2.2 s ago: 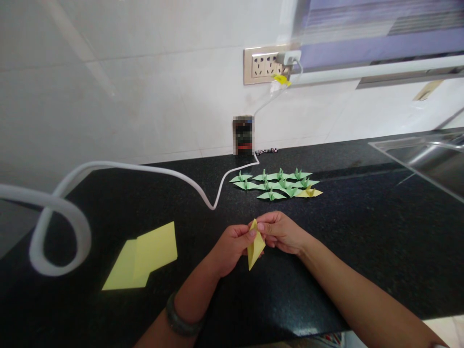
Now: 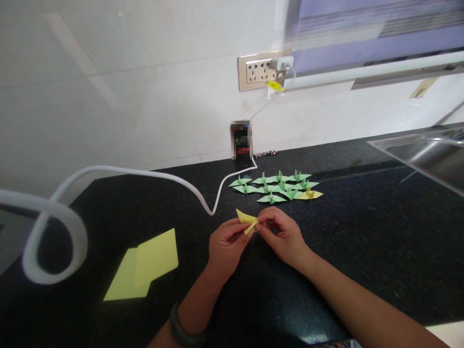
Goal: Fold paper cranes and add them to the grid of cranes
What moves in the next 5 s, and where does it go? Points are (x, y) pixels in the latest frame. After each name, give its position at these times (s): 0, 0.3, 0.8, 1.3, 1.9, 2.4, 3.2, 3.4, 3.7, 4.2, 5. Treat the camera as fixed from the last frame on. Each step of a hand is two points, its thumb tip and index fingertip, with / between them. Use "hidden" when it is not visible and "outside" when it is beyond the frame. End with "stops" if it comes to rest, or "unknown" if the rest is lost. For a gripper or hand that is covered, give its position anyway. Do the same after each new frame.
partly folded yellow origami paper: (249, 221) (250, 223) (248, 224) (249, 223) (247, 226) (243, 229) (243, 231) (244, 232) stops
left hand: (252, 233)/(252, 225) (251, 236)/(251, 225) (248, 233)/(249, 225) (248, 232)/(247, 224) (245, 231)/(243, 222) (248, 232)/(230, 211) (249, 234)/(242, 228) (250, 234)/(245, 230) (249, 233)/(247, 225) (249, 233)/(247, 229) (249, 233)/(250, 230)
right hand: (259, 227)/(258, 222) (260, 225)/(258, 221) (257, 227)/(259, 222) (257, 232)/(256, 224) (255, 237)/(252, 222) (256, 238)/(252, 228) (251, 236)/(250, 234) (253, 235)/(249, 234) (256, 230)/(247, 222) (253, 234)/(251, 235) (256, 231)/(249, 229)

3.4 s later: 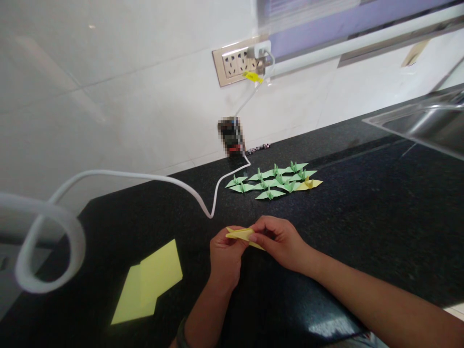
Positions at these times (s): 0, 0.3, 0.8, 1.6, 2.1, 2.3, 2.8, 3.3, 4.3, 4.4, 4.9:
partly folded yellow origami paper: (244, 235) (246, 236) (246, 236) (247, 237) (246, 237) (246, 238) (248, 238) (254, 234) (251, 241) stops
left hand: (251, 236)/(246, 232) (249, 235)/(247, 226) (250, 236)/(247, 231) (249, 235)/(250, 232) (250, 236)/(251, 236) (250, 236)/(250, 235) (252, 235)/(248, 238) (258, 237)/(256, 234) (248, 228)/(251, 234) (247, 228)/(251, 235) (240, 224)/(251, 234)
right hand: (253, 237)/(250, 237) (255, 232)/(245, 225) (253, 236)/(251, 237) (256, 233)/(248, 232) (255, 236)/(249, 234) (254, 232)/(251, 233) (253, 231)/(254, 234) (258, 225)/(260, 232) (256, 232)/(256, 237) stops

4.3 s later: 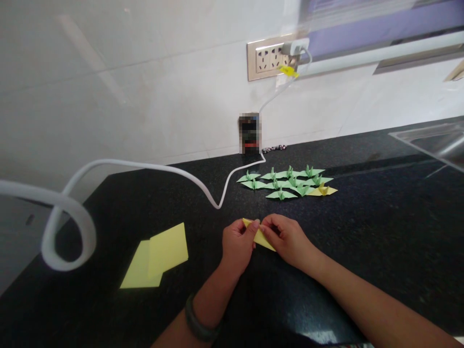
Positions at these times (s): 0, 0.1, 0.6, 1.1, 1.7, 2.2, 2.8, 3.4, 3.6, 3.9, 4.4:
partly folded yellow origami paper: (259, 235) (259, 236) (258, 237) (260, 234) (262, 237) (250, 223) (248, 225) (244, 218) (247, 216) stops
left hand: (258, 222)/(259, 229) (257, 222)/(259, 230) (251, 217)/(259, 229) (250, 214)/(258, 221) (259, 223)/(262, 231) (244, 215)/(245, 225) (240, 212)/(244, 217) (235, 211)/(239, 216) (251, 218)/(250, 213) (256, 222)/(254, 214) (256, 222)/(255, 217)
right hand: (265, 227)/(264, 233) (263, 228)/(264, 234) (263, 230)/(265, 235) (265, 226)/(267, 230) (257, 235)/(261, 247) (259, 234)/(262, 246) (262, 244)/(269, 253) (261, 230)/(263, 233) (263, 226)/(264, 235) (265, 228)/(262, 233) (266, 225)/(264, 226)

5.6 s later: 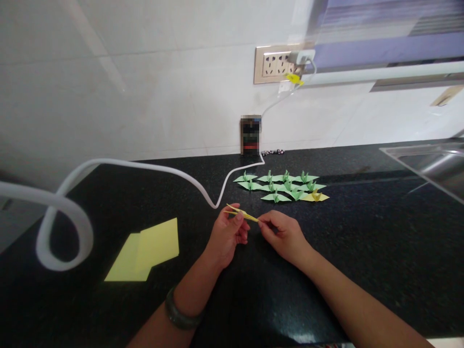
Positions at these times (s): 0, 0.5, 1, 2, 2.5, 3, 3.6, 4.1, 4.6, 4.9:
partly folded yellow origami paper: (244, 215) (246, 219) (248, 220) (249, 222) (246, 218) (246, 221) (251, 224) stops
left hand: (242, 213)/(242, 208) (243, 216)/(238, 206) (245, 218)/(245, 211) (247, 220)/(248, 211) (243, 216)/(242, 208) (243, 217)/(244, 207) (252, 222)/(252, 223) (249, 219)/(254, 224) stops

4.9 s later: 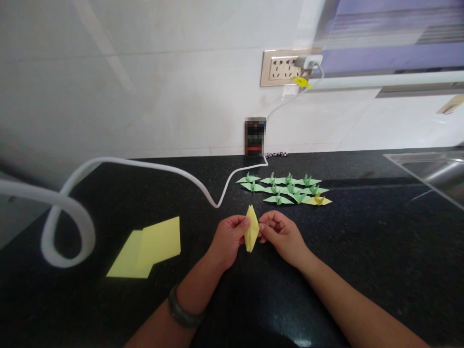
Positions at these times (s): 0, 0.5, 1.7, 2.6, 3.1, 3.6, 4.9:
partly folded yellow origami paper: (252, 228) (253, 226) (245, 223) (260, 231) (250, 217) (260, 218) (250, 219)
left hand: (252, 220)/(256, 224) (255, 225)/(258, 228) (252, 221)/(253, 223) (258, 227)/(256, 231) (248, 218)/(249, 218) (254, 225)/(257, 222) (250, 219)/(250, 218)
right hand: (260, 226)/(260, 224) (263, 226)/(261, 230) (258, 237)/(250, 232) (264, 225)/(262, 229) (261, 223)/(263, 230) (260, 225)/(264, 234) (261, 224)/(260, 225)

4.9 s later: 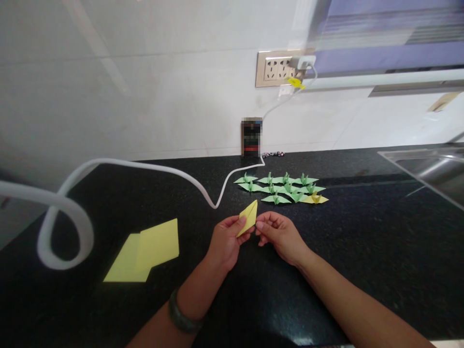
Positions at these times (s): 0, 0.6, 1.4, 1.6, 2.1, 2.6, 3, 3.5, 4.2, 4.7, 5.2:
partly folded yellow origami paper: (248, 218) (254, 220) (255, 221) (256, 219) (256, 220) (256, 229) (256, 233) (255, 238) stops
left hand: (247, 219)/(248, 218) (252, 222)/(253, 222) (255, 224)/(256, 227) (255, 228)/(252, 217) (253, 225)/(257, 224) (253, 229)/(254, 220) (254, 229)/(255, 229) (256, 234)/(256, 233) (254, 229)/(254, 233) (254, 231)/(256, 235) (251, 232)/(253, 237)
right hand: (259, 224)/(258, 224) (257, 225)/(257, 228) (258, 222)/(262, 233) (259, 222)/(264, 230) (261, 223)/(262, 217) (262, 223)/(259, 224) (260, 227)/(257, 229) (262, 234)/(258, 236) (259, 231)/(256, 233) stops

